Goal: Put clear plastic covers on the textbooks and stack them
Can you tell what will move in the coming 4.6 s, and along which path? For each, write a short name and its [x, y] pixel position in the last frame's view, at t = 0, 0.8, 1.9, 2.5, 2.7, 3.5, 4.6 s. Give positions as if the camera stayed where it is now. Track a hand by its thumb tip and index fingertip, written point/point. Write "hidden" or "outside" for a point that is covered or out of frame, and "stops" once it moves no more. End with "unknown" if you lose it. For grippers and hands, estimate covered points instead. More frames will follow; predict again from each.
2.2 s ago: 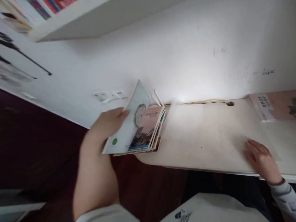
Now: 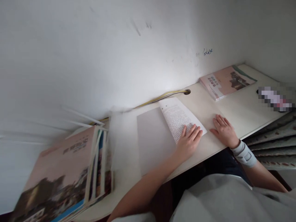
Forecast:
white and green calligraphy textbook: [167, 131] [169, 129] [170, 129] [173, 126] [175, 125] stops
clear plastic book cover: [167, 129] [168, 129] [170, 128] [172, 126] [174, 125] [175, 126] [175, 127]
left hand: [197, 139]/[202, 132] [199, 142]/[204, 136] [199, 141]/[204, 136] [204, 138]/[208, 132] [206, 138]/[210, 134] [206, 144]/[210, 138] [207, 137]/[209, 133]
right hand: [211, 128]/[213, 120] [216, 123]/[215, 125] [218, 124]/[215, 122] [219, 122]/[218, 124] [219, 122]/[218, 124] [215, 126]/[216, 122] [218, 124]/[214, 121]

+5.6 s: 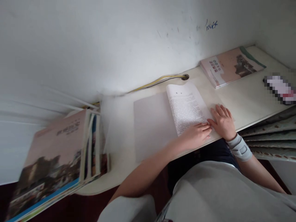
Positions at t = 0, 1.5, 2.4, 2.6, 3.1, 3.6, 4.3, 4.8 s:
white and green calligraphy textbook: [172, 114] [172, 120] [172, 121] [172, 120] [172, 117] [173, 118] [175, 119] [174, 115]
left hand: [209, 133]/[211, 129] [188, 82]/[186, 86] [190, 83]/[187, 83] [190, 84]/[188, 85] [193, 88]/[190, 83] [202, 104]/[196, 93] [204, 109]/[201, 97] [201, 101]/[196, 89]
right hand: [209, 119]/[211, 109] [207, 119]/[210, 111] [207, 119]/[210, 110] [207, 119]/[210, 110] [208, 118]/[209, 110] [214, 115]/[213, 107] [209, 116]/[211, 107] [209, 117]/[213, 107]

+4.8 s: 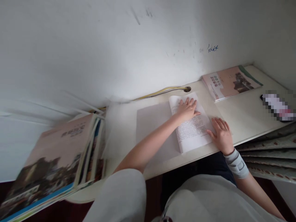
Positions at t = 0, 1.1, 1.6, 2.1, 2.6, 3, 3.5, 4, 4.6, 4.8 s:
white and green calligraphy textbook: [174, 125] [176, 125] [179, 123] [179, 122] [178, 123] [179, 123] [181, 123] stops
left hand: [201, 113]/[197, 101] [190, 127]/[182, 114] [193, 121]/[184, 110] [190, 117]/[182, 108] [160, 135]/[155, 124] [145, 145]/[137, 135] [144, 146]/[141, 137] [145, 147]/[141, 137] [143, 148]/[137, 138] [143, 149]/[137, 138]
right hand: [207, 130]/[212, 119] [212, 129]/[216, 118] [212, 129]/[216, 118] [212, 130]/[216, 118] [203, 132]/[205, 119] [197, 135]/[197, 122] [200, 134]/[201, 122] [190, 136]/[192, 120] [190, 132]/[193, 116] [191, 130]/[194, 115]

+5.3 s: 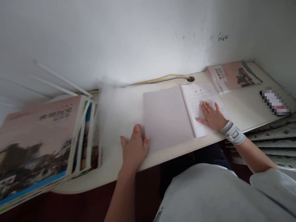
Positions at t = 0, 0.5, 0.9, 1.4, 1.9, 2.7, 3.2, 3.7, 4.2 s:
white and green calligraphy textbook: [187, 112] [189, 113] [188, 113] [182, 115] [170, 120] [172, 119] [178, 125] [180, 123] [181, 122]
clear plastic book cover: [186, 112] [189, 113] [188, 111] [185, 111] [171, 117] [172, 118] [179, 123] [180, 122] [181, 122]
left hand: [146, 137]/[138, 126] [149, 137]/[140, 124] [202, 142]/[200, 127] [177, 137]/[171, 123] [140, 126]/[137, 119] [151, 115]/[153, 113] [147, 111]/[150, 110] [162, 114]/[157, 101] [168, 116]/[165, 108]
right hand: [198, 119]/[200, 105] [227, 103]/[222, 96] [236, 91]/[224, 98] [200, 109]/[190, 105] [163, 124]/[159, 108] [187, 103]/[187, 104] [194, 107]/[196, 98] [199, 103]/[199, 93] [196, 116]/[195, 106]

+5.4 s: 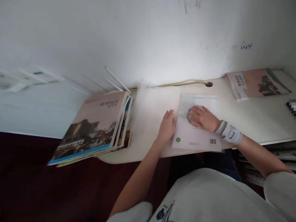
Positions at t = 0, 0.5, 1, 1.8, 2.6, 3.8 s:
white and green calligraphy textbook: [197, 122] [203, 122] [207, 122] [206, 123] [233, 125] [220, 116]
clear plastic book cover: [197, 121] [202, 122] [206, 122] [202, 121] [193, 121] [196, 119]
left hand: [175, 119]/[176, 111] [174, 123]/[176, 115] [184, 124]/[185, 118] [181, 121]/[181, 113] [161, 109]/[158, 102] [201, 135]/[193, 122]
right hand: [191, 122]/[189, 114] [183, 126]/[180, 118] [187, 119]/[185, 114] [206, 119]/[204, 116] [253, 119]/[246, 112] [197, 117]/[195, 108]

